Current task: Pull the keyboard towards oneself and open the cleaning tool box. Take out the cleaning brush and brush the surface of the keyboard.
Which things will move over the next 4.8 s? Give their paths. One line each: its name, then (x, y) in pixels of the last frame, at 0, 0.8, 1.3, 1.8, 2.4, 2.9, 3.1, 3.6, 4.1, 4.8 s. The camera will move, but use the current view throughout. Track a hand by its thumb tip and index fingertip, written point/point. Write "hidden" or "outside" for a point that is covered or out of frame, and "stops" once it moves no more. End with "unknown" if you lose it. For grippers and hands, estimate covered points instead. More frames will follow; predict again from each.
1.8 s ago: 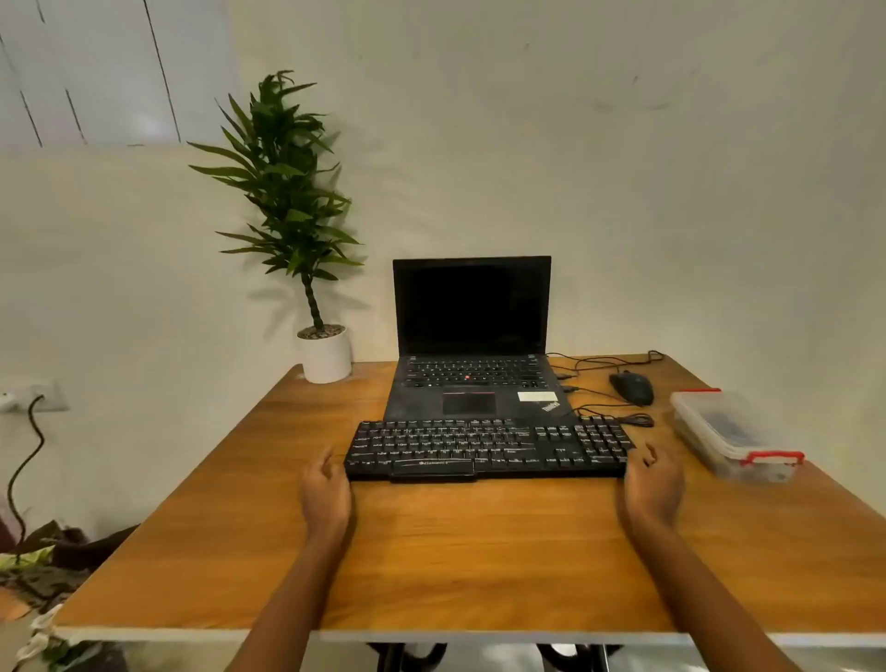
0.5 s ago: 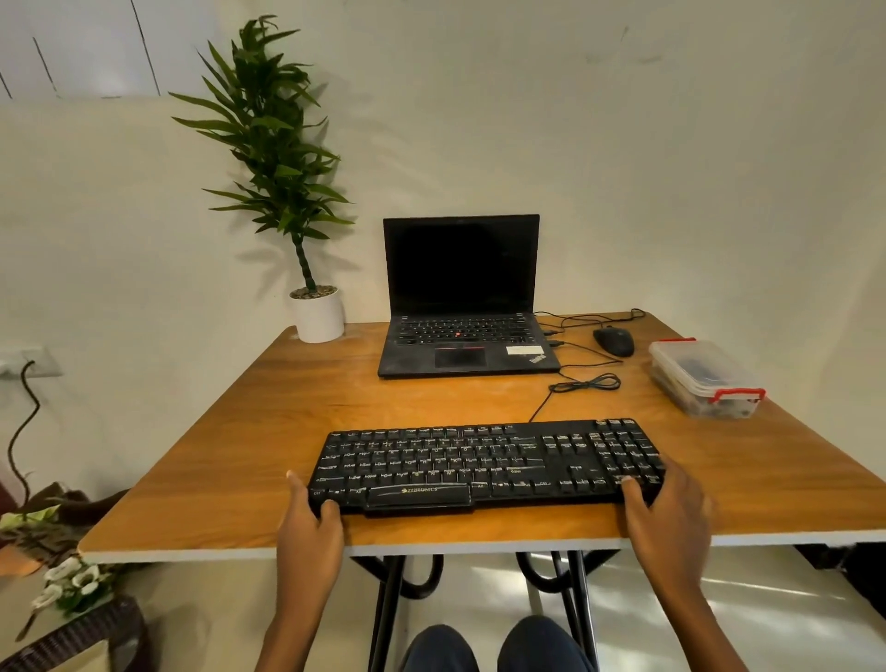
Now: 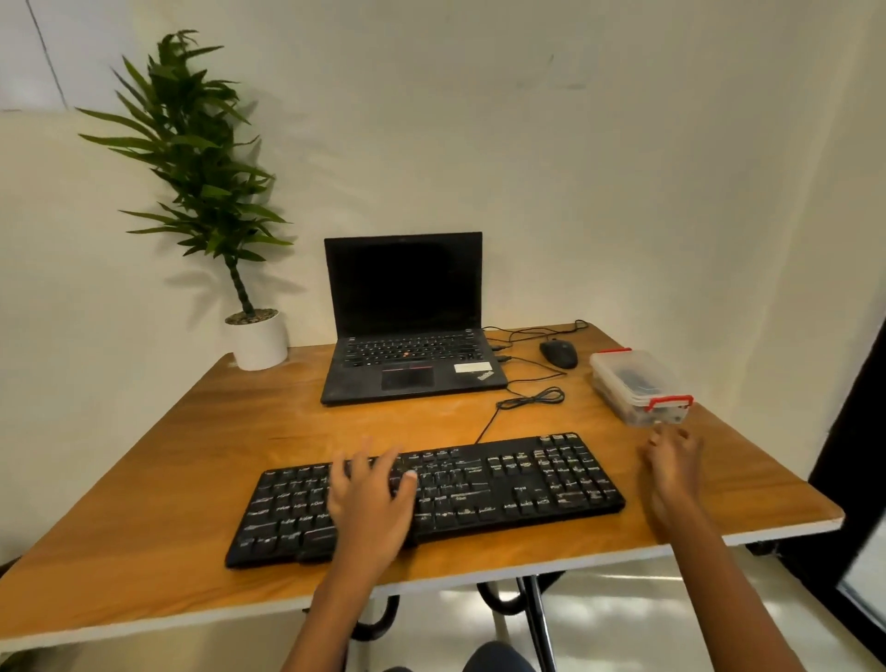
clear plastic box with red latches: (638, 394) (619, 400) (616, 402) (610, 404) (616, 404) (611, 403) (615, 405) (622, 398) (606, 400) (595, 401)
clear plastic lid: (641, 376) (624, 381) (620, 385) (615, 387) (632, 389) (643, 368) (662, 371) (690, 368) (662, 395) (668, 397)
black cleaning brush: hidden (630, 386) (623, 387) (622, 389) (624, 392) (624, 392) (624, 392) (624, 392) (624, 392) (590, 389)
left hand: (411, 464)/(401, 433) (562, 384)/(571, 385) (568, 364)/(574, 377) (552, 372)/(560, 383) (626, 414)/(639, 360) (642, 353)/(648, 348) (662, 359)/(669, 350) (617, 406)/(609, 398) (599, 405)/(591, 399) (550, 402)/(556, 383)
right hand: (661, 426)/(675, 424) (675, 392)/(666, 387) (673, 391)/(678, 383) (665, 391)/(667, 382) (684, 386)/(683, 380) (667, 387)/(693, 367) (677, 384)/(689, 375) (736, 397)/(739, 393) (691, 417)/(706, 422) (586, 400)/(591, 377)

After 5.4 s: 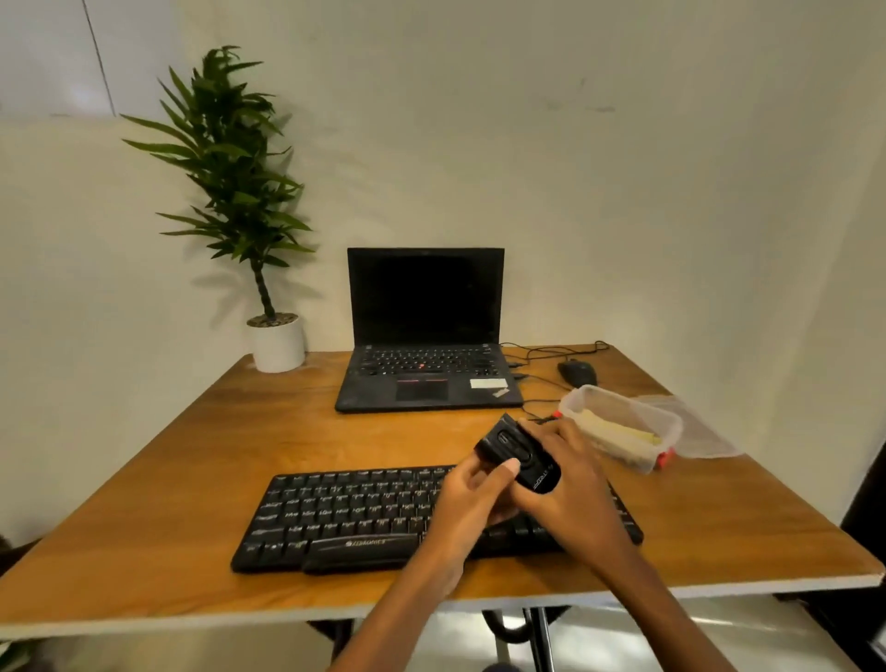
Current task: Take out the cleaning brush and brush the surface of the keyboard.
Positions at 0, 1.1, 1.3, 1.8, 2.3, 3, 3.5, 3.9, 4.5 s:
black cleaning brush: (519, 454) (499, 540) (550, 527) (734, 538) (701, 472) (649, 480) (642, 477) (643, 475) (651, 481)
left hand: (516, 461)/(520, 448) (494, 517)/(504, 517) (523, 503)/(537, 526) (573, 544)/(551, 513) (569, 543)/(550, 519) (567, 541)/(553, 527) stops
right hand: (500, 472)/(508, 420) (480, 575)/(515, 513) (563, 560)/(572, 520) (770, 506)/(732, 485) (688, 446)/(716, 440) (626, 465)/(639, 431) (623, 467)/(632, 430) (620, 465)/(628, 434) (626, 470)/(636, 439)

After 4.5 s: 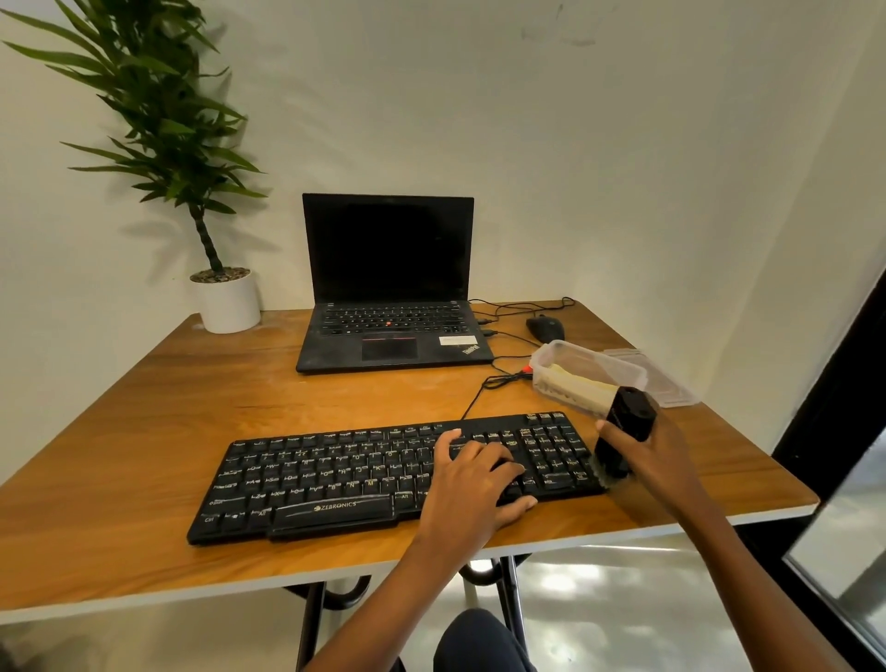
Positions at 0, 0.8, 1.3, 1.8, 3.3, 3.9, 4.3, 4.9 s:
black cleaning brush: (623, 434) (600, 417) (589, 404) (598, 410) (577, 388) (587, 394) (572, 392) (584, 395)
right hand: (597, 424)/(606, 393) (577, 400)/(585, 375) (567, 384)/(577, 367) (577, 391)/(592, 367) (557, 375)/(568, 353) (566, 380)/(578, 359) (548, 379)/(556, 357) (567, 377)/(579, 357)

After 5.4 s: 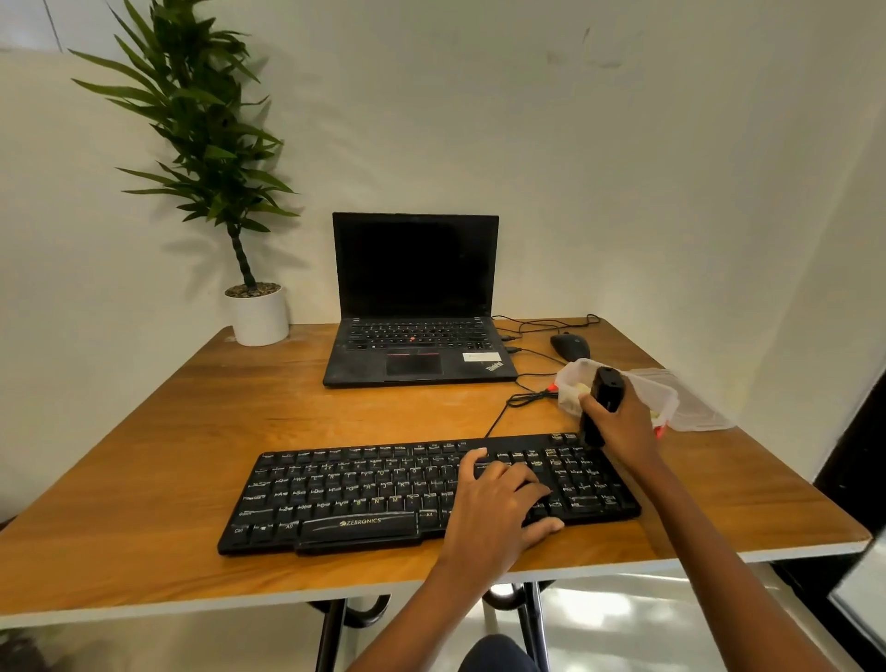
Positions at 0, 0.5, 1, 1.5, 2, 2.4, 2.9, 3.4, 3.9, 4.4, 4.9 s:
black cleaning brush: (601, 407) (594, 398) (630, 434) (619, 422) (610, 413) (654, 464) (644, 459) (638, 458) (635, 478) (665, 466) (645, 472)
right hand: (580, 393)/(594, 377) (573, 387)/(587, 370) (608, 412)/(614, 402) (596, 407)/(607, 389) (585, 404)/(604, 377) (623, 441)/(631, 425) (619, 443)/(626, 421) (611, 442)/(617, 425) (605, 455)/(613, 447) (640, 440)/(648, 426) (620, 457)/(632, 442)

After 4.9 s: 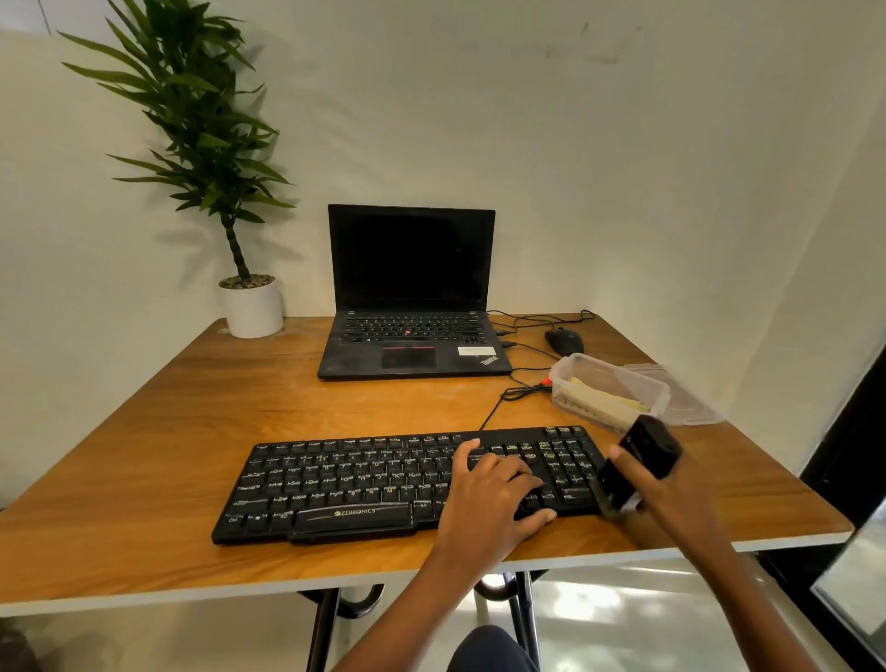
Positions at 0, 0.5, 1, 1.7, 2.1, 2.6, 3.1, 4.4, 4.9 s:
black cleaning brush: (637, 464) (634, 441) (618, 453) (621, 437) (627, 450) (611, 427) (610, 441) (608, 423) (600, 427)
right hand: (613, 449)/(625, 435) (609, 423)/(617, 404) (593, 430)/(597, 419) (599, 420)/(607, 404) (600, 422)/(607, 415) (590, 411)/(598, 394) (582, 416)/(591, 415) (589, 401)/(596, 387) (577, 402)/(585, 395)

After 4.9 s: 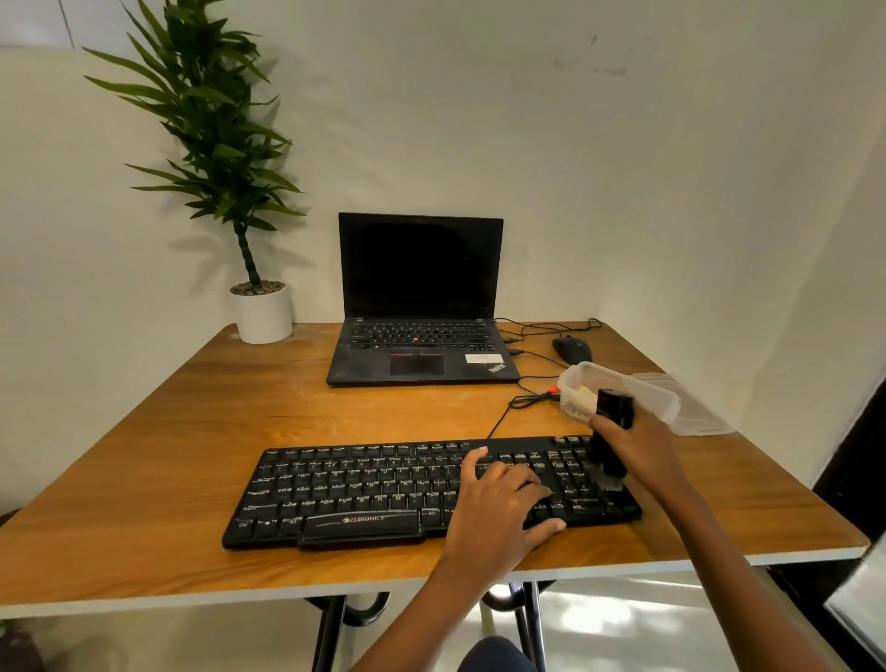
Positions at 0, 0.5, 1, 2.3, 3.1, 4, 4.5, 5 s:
black cleaning brush: (609, 436) (616, 443) (639, 434) (604, 417) (603, 417) (596, 417) (598, 410) (616, 454)
right hand: (586, 412)/(594, 404) (591, 416)/(597, 415) (616, 409)/(624, 404) (581, 398)/(587, 387) (580, 400)/(588, 391) (576, 399)/(587, 385) (575, 391)/(585, 383) (592, 438)/(596, 432)

